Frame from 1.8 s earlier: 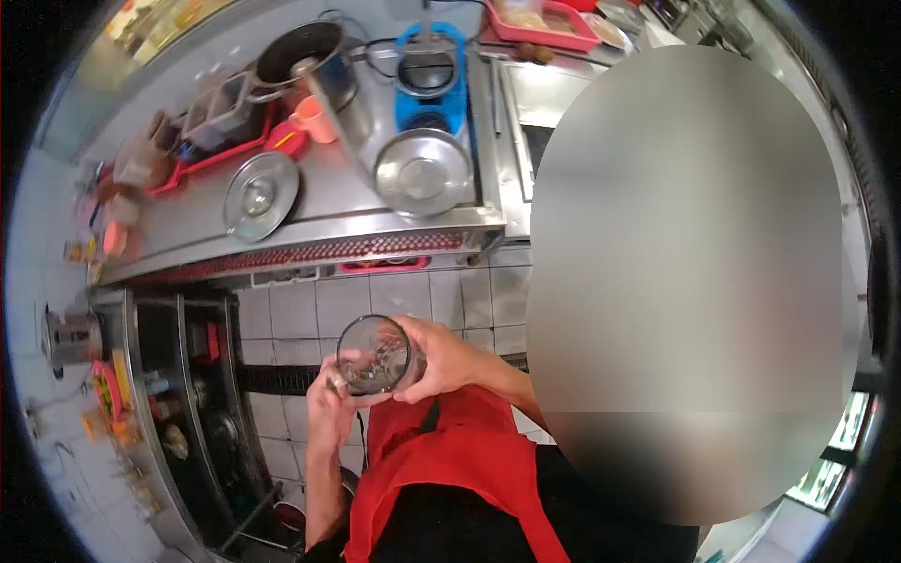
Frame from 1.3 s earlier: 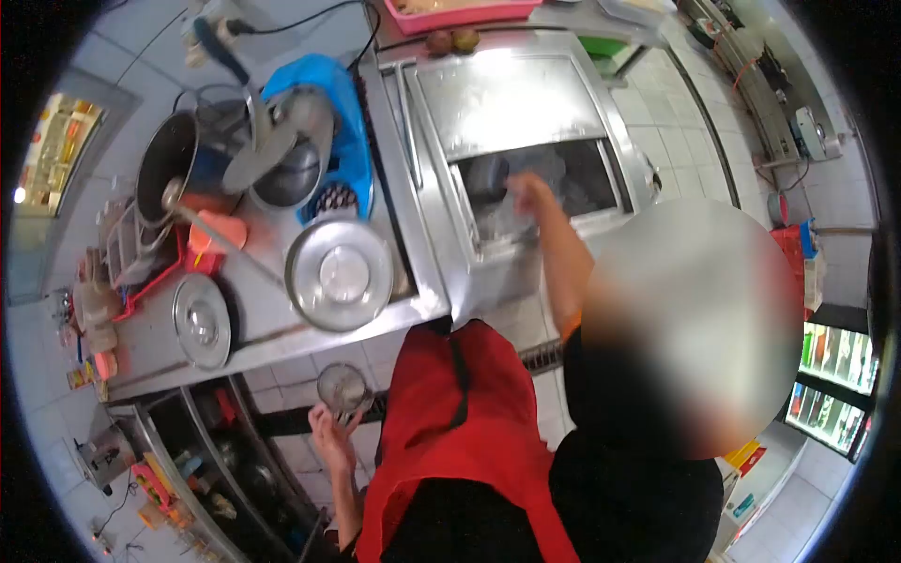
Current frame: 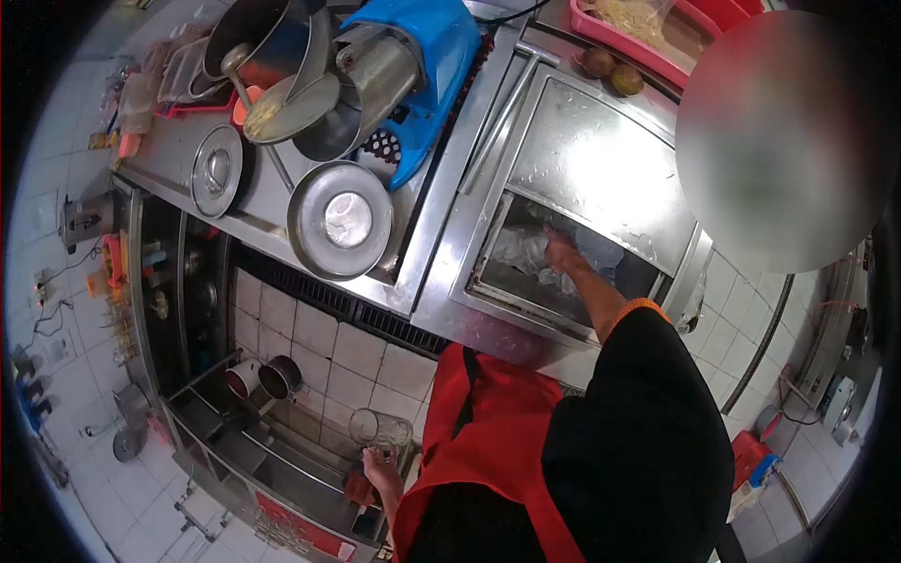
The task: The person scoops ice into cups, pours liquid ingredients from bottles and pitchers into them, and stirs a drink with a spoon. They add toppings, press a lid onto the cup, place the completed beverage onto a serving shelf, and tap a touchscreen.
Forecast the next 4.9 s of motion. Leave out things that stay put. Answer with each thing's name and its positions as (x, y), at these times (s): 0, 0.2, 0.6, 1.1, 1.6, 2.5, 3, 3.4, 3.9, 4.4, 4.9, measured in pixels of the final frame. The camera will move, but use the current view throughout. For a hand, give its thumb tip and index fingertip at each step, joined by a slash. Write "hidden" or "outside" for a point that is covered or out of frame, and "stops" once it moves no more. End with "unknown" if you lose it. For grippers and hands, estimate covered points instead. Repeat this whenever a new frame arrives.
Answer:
clear glass mug with handle: (380, 429) (369, 412) (423, 331) (586, 253) (558, 252) (347, 380) (475, 342) (523, 333) (204, 328) (136, 223) (151, 149)
metal ice scoop: (521, 249) (525, 250) (571, 278) (674, 267) (695, 289) (530, 247) (615, 312) (661, 374) (532, 260) hidden hidden
small metal ladle: hidden hidden hidden hidden hidden hidden hidden hidden hidden (159, 102) (166, 80)
left hand: (360, 450)/(367, 445) (357, 438)/(361, 434) (385, 358)/(386, 361) (559, 254)/(536, 263) (510, 256)/(509, 273) (325, 410)/(337, 420) (426, 357)/(432, 355) (469, 335)/(470, 349) (202, 342)/(209, 357) (134, 243)/(138, 251) (145, 162)/(147, 172)
right hand: (550, 248)/(546, 225) (564, 251)/(556, 227) (622, 283)/(610, 253) (740, 282)/(722, 253) (744, 308)/(739, 270) (562, 248)/(554, 223) (694, 303)/(660, 265) (755, 398)/(756, 345) (539, 269)/(557, 263) (161, 109)/(181, 121) (175, 37)/(185, 40)

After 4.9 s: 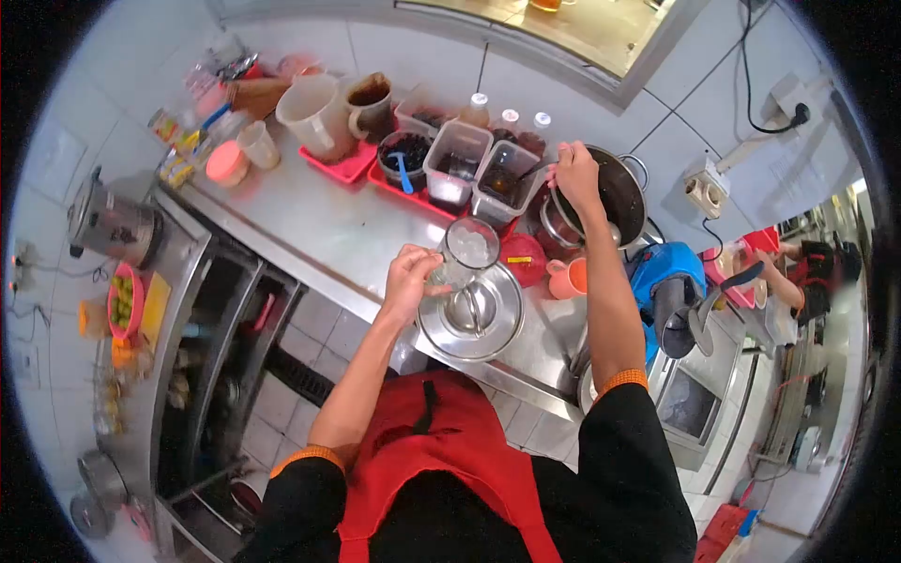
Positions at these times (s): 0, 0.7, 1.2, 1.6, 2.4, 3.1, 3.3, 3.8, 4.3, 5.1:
clear glass mug with handle: (467, 249) (469, 243) (477, 227) (477, 231) (538, 254) (563, 246) (569, 243) (539, 229) (342, 209) (312, 168)
small metal ladle: (518, 179) (526, 176) (491, 206) (534, 202) (534, 202) (534, 202) (534, 202) hidden hidden hidden
long-handled metal ladle: (589, 304) (589, 304) (589, 304) (589, 304) (658, 254) (703, 207) (680, 226) (625, 310) (593, 282) (301, 101)
tea-stained plastic measuring pitcher: (370, 107) (370, 107) (370, 107) (370, 107) (370, 107) (370, 107) (370, 107) (370, 107) (370, 107) (367, 78)
left hand: (436, 256)/(434, 272) (449, 224)/(455, 230) (451, 213)/(454, 220) (451, 214)/(441, 228) (511, 236)/(497, 247) (552, 218)/(550, 230) (552, 212)/(554, 223) (510, 217)/(499, 230) (314, 216)/(312, 226) (289, 176)/(282, 185)
right hand: (559, 144)/(557, 157) (611, 131)/(601, 145) (506, 280)/(512, 283) (585, 242)/(597, 235) (616, 225)/(617, 224) (690, 206)/(689, 212) (680, 228)/(683, 227) (612, 318)/(632, 309) (600, 298)/(616, 290) (376, 74)/(371, 101)

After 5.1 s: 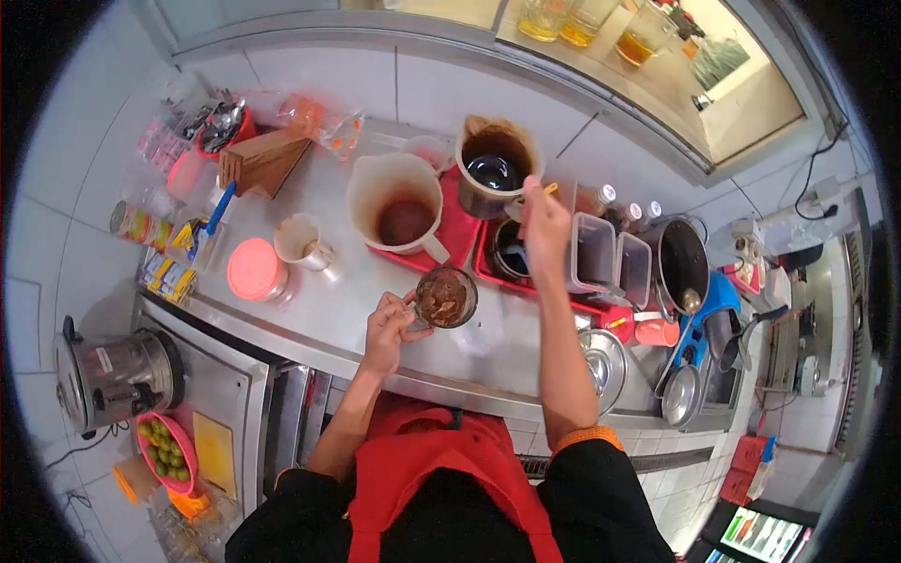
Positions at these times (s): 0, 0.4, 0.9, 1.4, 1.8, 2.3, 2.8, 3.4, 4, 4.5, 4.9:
clear glass mug with handle: (445, 298) (482, 293) (504, 297) (501, 292) (490, 303) (353, 434) (349, 562) outside outside outside (312, 500)
tea-stained plastic measuring pitcher: (496, 169) (556, 269) (580, 296) (587, 280) (576, 235) (478, 158) (470, 174) (466, 176) (474, 188) stops
left hand: (411, 311)/(407, 326) (446, 305)/(439, 324) (471, 309)/(461, 330) (461, 308)/(455, 327) (444, 322)/(437, 342) (345, 476)/(352, 480) outside outside outside outside (303, 553)/(298, 536)
right hand: (531, 180)/(526, 217) (588, 244)/(621, 269) (593, 286)/(621, 264) (616, 263)/(653, 279) (632, 218)/(629, 254) (487, 166)/(478, 177) (462, 183)/(463, 200) (475, 175)/(474, 185) (495, 183)/(491, 189) (574, 183)/(563, 172) (598, 195)/(596, 194)

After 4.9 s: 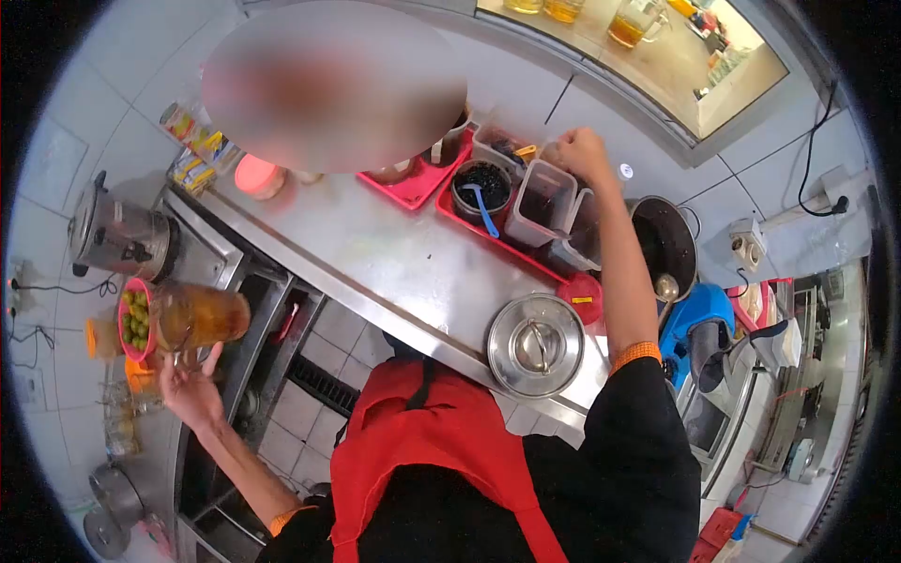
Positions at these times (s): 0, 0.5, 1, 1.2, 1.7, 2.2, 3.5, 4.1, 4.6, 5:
clear glass mug with handle: (197, 317) (326, 172) (411, 110) (424, 105) (438, 93) (477, 64) (683, 63) (693, 65) stops
long metal stirring spoon: hidden hidden outside (436, 34) (483, 33) outside hidden hidden hidden hidden
left hand: (166, 360)/(170, 340) (276, 195)/(275, 213) (352, 104)/(335, 130) (368, 92)/(347, 117) (390, 78)/(371, 96) (427, 42)/(412, 61) (686, 42)/(681, 43) (687, 53)/(679, 50) unknown
right hand: (554, 142)/(557, 146) (531, 145)/(534, 141) outside outside/(465, 11) (479, 15)/(492, 24) outside (591, 310)/(583, 288) (562, 317)/(550, 296) (517, 300)/(500, 323) (486, 282)/(469, 312)

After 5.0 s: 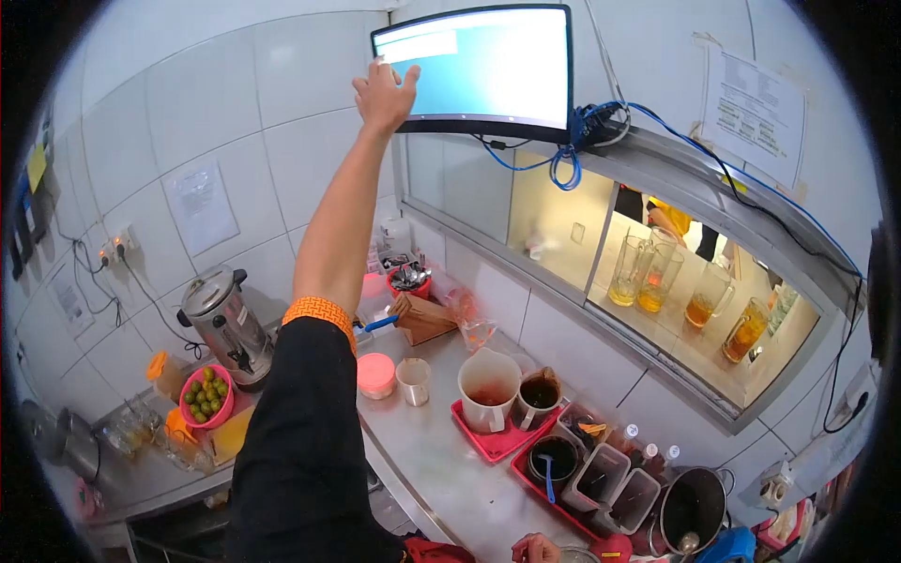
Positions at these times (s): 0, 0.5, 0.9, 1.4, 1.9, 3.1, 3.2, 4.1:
clear glass mug with handle: (745, 332) (745, 332) (745, 332) (749, 324) (744, 324) (731, 320) (731, 320) hidden
plastic cup sleeve with orange print: (465, 310) (465, 310) (465, 310) (465, 310) (465, 310) (463, 306) (461, 300) (448, 298)
left hand: (417, 72)/(393, 79) (349, 75)/(346, 83) (360, 99)/(357, 95) (371, 81)/(378, 93) (411, 78)/(380, 59) (416, 269)/(416, 269) (422, 270)/(425, 266) (441, 288)/(455, 281)
right hand: (536, 534)/(515, 550) (643, 464)/(646, 460) (721, 326)/(747, 317) (733, 329)/(754, 330) (731, 351)/(755, 342) (474, 335)/(486, 333) (467, 324)/(473, 320) (450, 299)/(455, 293)

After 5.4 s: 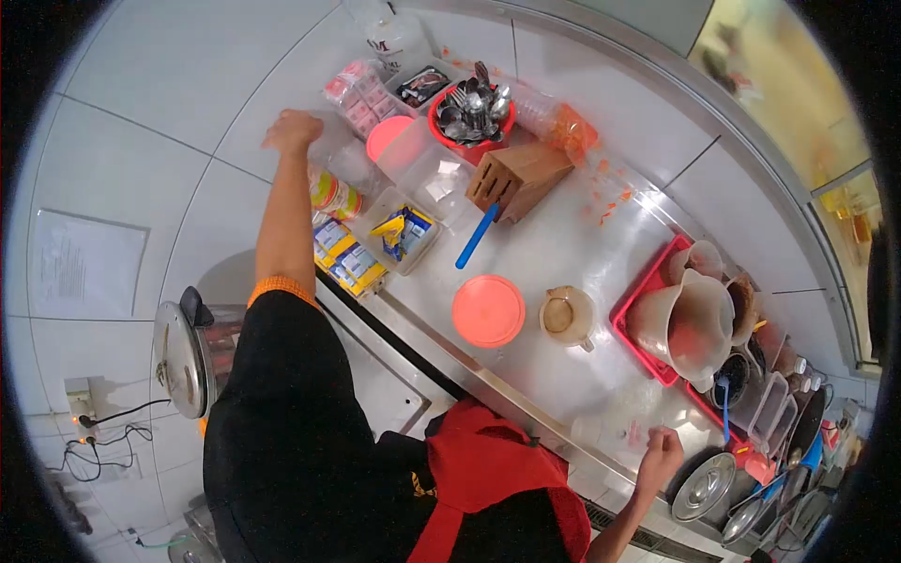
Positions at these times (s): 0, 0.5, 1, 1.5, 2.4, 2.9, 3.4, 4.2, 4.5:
clear printed plastic cup: (614, 434) (617, 416) (615, 411) (612, 411) (620, 411) (661, 417) (617, 555) outside (719, 558)
clear plastic cup lid: hidden hidden hidden hidden (307, 131) (235, 122) (628, 455) (648, 468) (648, 468)
left hand: (307, 120)/(287, 112) (326, 156)/(333, 152) (334, 166)/(339, 166) (325, 170)/(337, 159) (318, 127)/(321, 133) (243, 95)/(249, 85) (618, 463)/(618, 454) outside/(705, 553) outside/(728, 544)
right hand: (654, 432)/(653, 435) (651, 433)/(650, 433) (652, 425)/(651, 427) (651, 427)/(648, 429) (651, 427)/(648, 427) (656, 445)/(653, 445) outside outside (751, 539)/(753, 532)

